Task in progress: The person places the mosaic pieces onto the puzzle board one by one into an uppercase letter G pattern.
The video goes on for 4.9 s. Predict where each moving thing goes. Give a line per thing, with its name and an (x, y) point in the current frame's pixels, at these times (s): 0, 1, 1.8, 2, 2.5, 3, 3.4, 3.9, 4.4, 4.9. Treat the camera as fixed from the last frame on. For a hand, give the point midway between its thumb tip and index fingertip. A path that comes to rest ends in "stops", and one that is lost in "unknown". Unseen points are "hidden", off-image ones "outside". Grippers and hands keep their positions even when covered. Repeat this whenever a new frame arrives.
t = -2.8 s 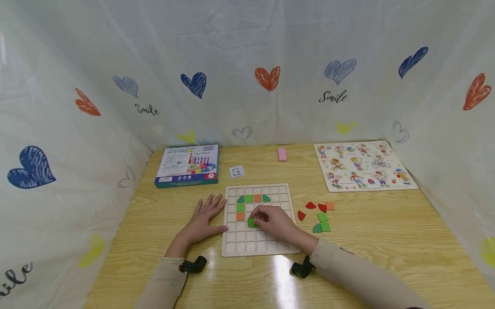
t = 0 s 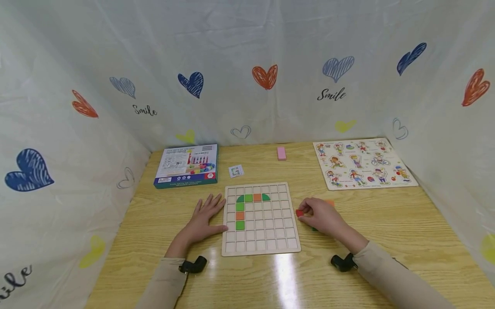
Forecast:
red quarter-circle tile: (299, 213) (278, 214) (239, 235) stops
right hand: (298, 217) (278, 218) (238, 237) (237, 238) (238, 238) (238, 237) (239, 237) (272, 221) (308, 214) (319, 216)

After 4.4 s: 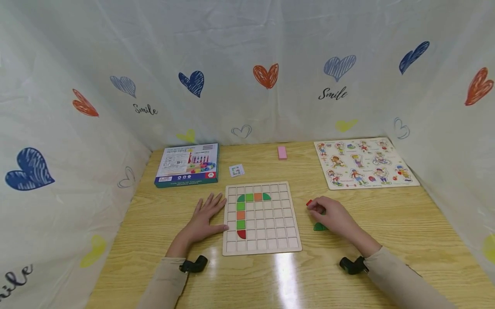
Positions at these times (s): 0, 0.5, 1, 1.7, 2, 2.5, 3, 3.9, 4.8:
light green square tile: (322, 216) (322, 216) (322, 214) (317, 213) (300, 214) (262, 225) (250, 233) stops
right hand: (309, 213) (320, 216) (321, 215) (317, 213) (300, 215) (260, 227) (248, 235) (248, 236) (285, 219)

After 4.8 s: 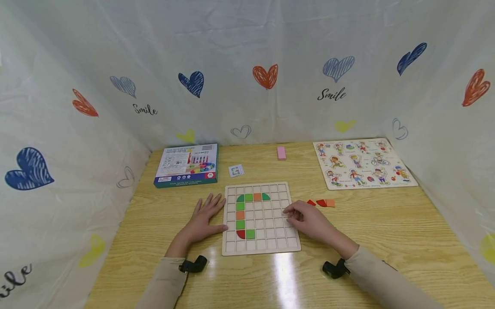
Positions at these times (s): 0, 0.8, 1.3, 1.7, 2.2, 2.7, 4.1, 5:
orange square tile: (330, 203) (331, 202) (331, 202) (332, 202) (328, 201) (299, 211) (260, 234) (260, 234)
right hand: (284, 219) (327, 204) (332, 205) (332, 205) (326, 200) (298, 212) (257, 237) (282, 223)

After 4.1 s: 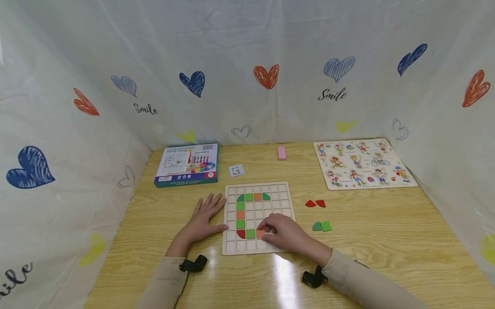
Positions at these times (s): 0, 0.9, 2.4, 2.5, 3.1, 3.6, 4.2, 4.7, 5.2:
dark green quarter-circle tile: (317, 227) hidden (317, 225) (316, 224) (313, 220) (311, 217) (304, 215) (282, 226) (270, 232)
right hand: (258, 237) (283, 223) (315, 227) (315, 226) (311, 223) (308, 220) (300, 217) (280, 226) (267, 232)

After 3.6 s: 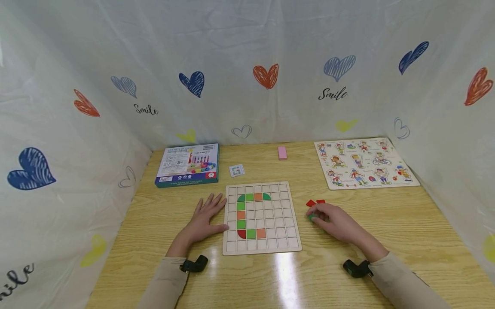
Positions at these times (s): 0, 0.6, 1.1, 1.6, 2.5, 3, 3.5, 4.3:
dark green quarter-circle tile: (312, 217) (305, 215) (283, 226) (271, 232) stops
right hand: (309, 220) (300, 217) (280, 226) (267, 232) (269, 233) (289, 226) (317, 221) (322, 226)

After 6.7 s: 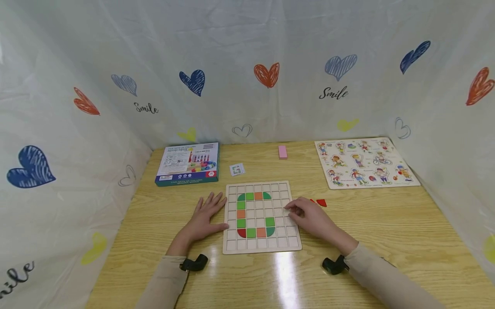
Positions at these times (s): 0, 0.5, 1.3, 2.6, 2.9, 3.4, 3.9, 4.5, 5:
red quarter-circle tile: (312, 200) (310, 203) (312, 202) (287, 204) (275, 208) (268, 212) stops
right hand: (286, 214) (307, 206) (309, 205) (285, 205) (272, 208) (263, 213) (263, 213) (286, 208) (316, 201)

